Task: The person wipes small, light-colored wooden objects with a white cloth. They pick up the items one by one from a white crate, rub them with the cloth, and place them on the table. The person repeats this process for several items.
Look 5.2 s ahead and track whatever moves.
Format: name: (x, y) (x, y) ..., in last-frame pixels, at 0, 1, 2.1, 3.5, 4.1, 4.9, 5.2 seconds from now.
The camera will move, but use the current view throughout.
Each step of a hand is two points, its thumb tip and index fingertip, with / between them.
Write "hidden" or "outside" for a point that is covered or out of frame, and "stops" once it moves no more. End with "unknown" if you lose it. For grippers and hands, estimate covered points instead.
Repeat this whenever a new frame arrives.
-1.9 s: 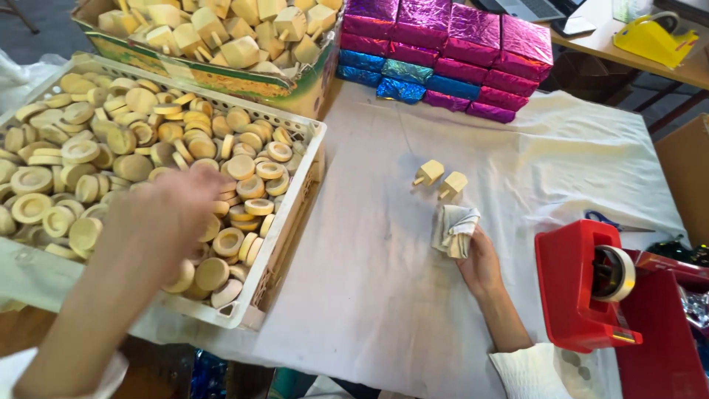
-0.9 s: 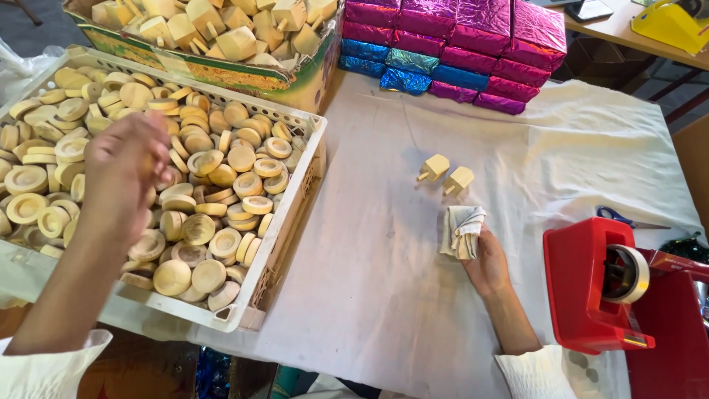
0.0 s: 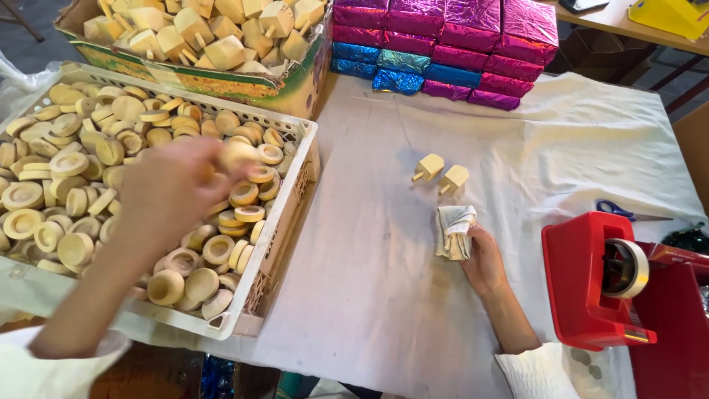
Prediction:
white cloth: (454, 232) (483, 224) (452, 226) (472, 238) (466, 234) (475, 231) (485, 230)
small round wooden disc: (237, 157) (440, 237) hidden (458, 226) (453, 218) (460, 222) (467, 233)
left hand: (254, 177)/(218, 178) (443, 251)/(446, 229) (451, 245)/(449, 198) (458, 239)/(446, 201) (458, 232)/(442, 203) (457, 236)/(455, 210) (463, 244)/(465, 214)
right hand: (470, 228)/(456, 217) (492, 221)/(492, 199) (459, 233)/(453, 222) (486, 220)/(472, 217) (480, 216)/(465, 209) (476, 218)/(467, 212) (487, 214)/(475, 214)

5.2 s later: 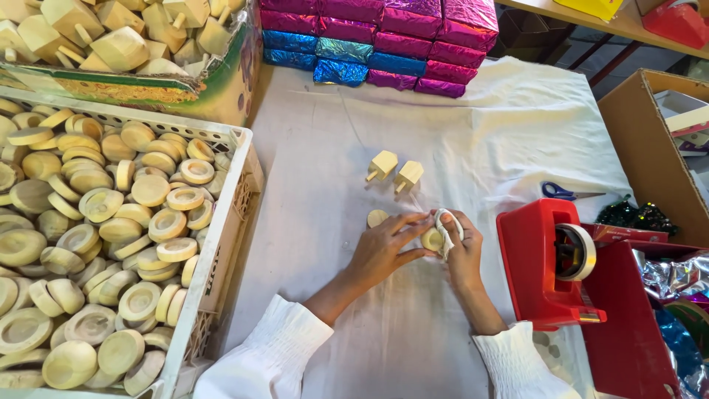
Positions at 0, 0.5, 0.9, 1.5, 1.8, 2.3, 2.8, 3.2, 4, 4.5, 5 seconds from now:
small round wooden disc: (432, 238) (423, 225) (419, 223) (422, 224) (423, 227) (419, 224) (424, 228) (427, 223) (425, 228) (375, 208) (369, 210)
left hand: (429, 251)/(429, 219) (422, 242)/(419, 212) (422, 239)/(412, 215) (425, 240)/(414, 217) (420, 243)/(418, 213) (420, 237)/(411, 215) (423, 240)/(418, 215) (424, 240)/(420, 213) (426, 242)/(426, 213) (375, 215)/(367, 189) (377, 225)/(397, 212)
right hand: (449, 215)/(436, 213) (439, 219)/(428, 210) (445, 218)/(431, 208) (446, 217)/(437, 206) (438, 222)/(428, 209) (437, 223)/(429, 209) (443, 224)/(434, 210) (442, 222)/(437, 215) (442, 221)/(441, 219) (466, 216)/(472, 213) (461, 216)/(469, 212)

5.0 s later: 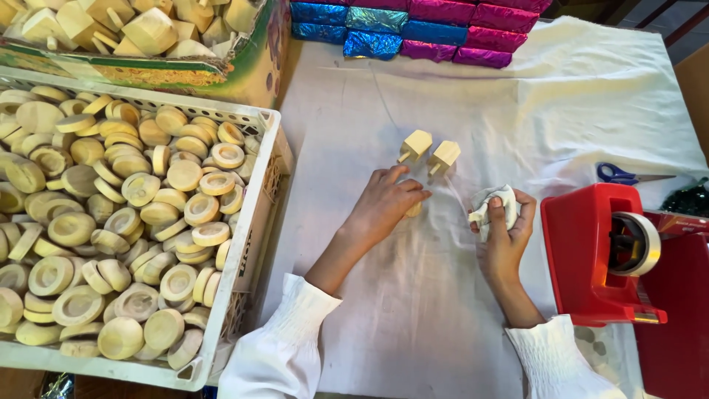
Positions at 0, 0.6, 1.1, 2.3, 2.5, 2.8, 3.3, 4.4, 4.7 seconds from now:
white cloth: (493, 212) (498, 207) (470, 240) (472, 235) (462, 254) (497, 218) (461, 226) (458, 236) (480, 220)
small round wooden disc: (412, 207) (452, 232) (448, 232) (449, 233) (447, 231) (444, 227) (439, 226) stops
left hand: (405, 207)/(426, 194) (447, 247)/(450, 218) (442, 247)/(441, 224) (443, 246)/(439, 226) (443, 246)/(439, 223) (446, 242)/(447, 216) (439, 239)/(444, 215) (437, 237)/(442, 202) (441, 242)/(448, 200)
right hand: (497, 199)/(506, 195) (502, 205)/(516, 192) (466, 251)/(458, 235) (470, 238)/(468, 226) (462, 251)/(458, 239) (489, 222)/(486, 207) (462, 236)/(457, 218) (456, 244)/(456, 228) (471, 227)/(470, 209)

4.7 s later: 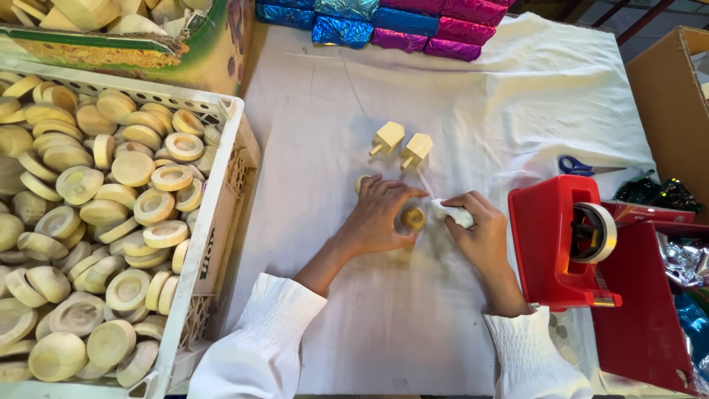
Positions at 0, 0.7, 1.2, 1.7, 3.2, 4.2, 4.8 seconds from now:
white cloth: (454, 214) (448, 218) (442, 225) (426, 223) (433, 233) (437, 220) (422, 223)
left hand: (417, 237)/(424, 195) (418, 242)/(423, 196) (413, 231)/(421, 197) (414, 233)/(419, 196) (412, 230)/(417, 198) (410, 215)/(415, 187) (408, 213)/(416, 187)
right hand: (446, 221)/(445, 204) (439, 226)/(434, 208) (433, 232)/(428, 217) (427, 234)/(421, 219) (432, 238)/(426, 226) (434, 227)/(424, 214) (427, 240)/(415, 225)

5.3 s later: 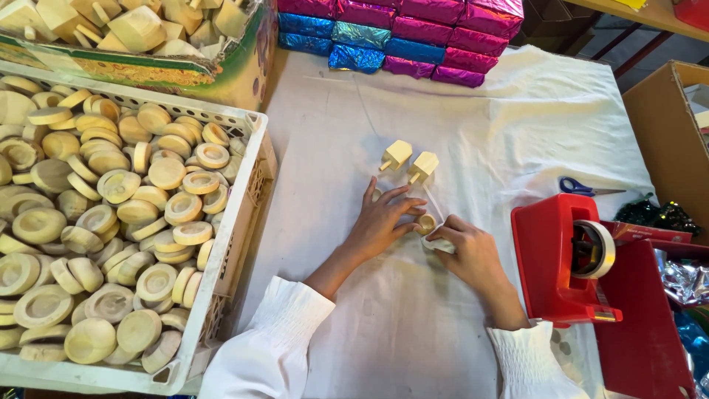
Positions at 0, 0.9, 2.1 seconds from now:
white cloth: (438, 242) (448, 228) (437, 208)
right hand: (440, 250)/(432, 238) (440, 241)/(436, 226) (697, 275)/outside

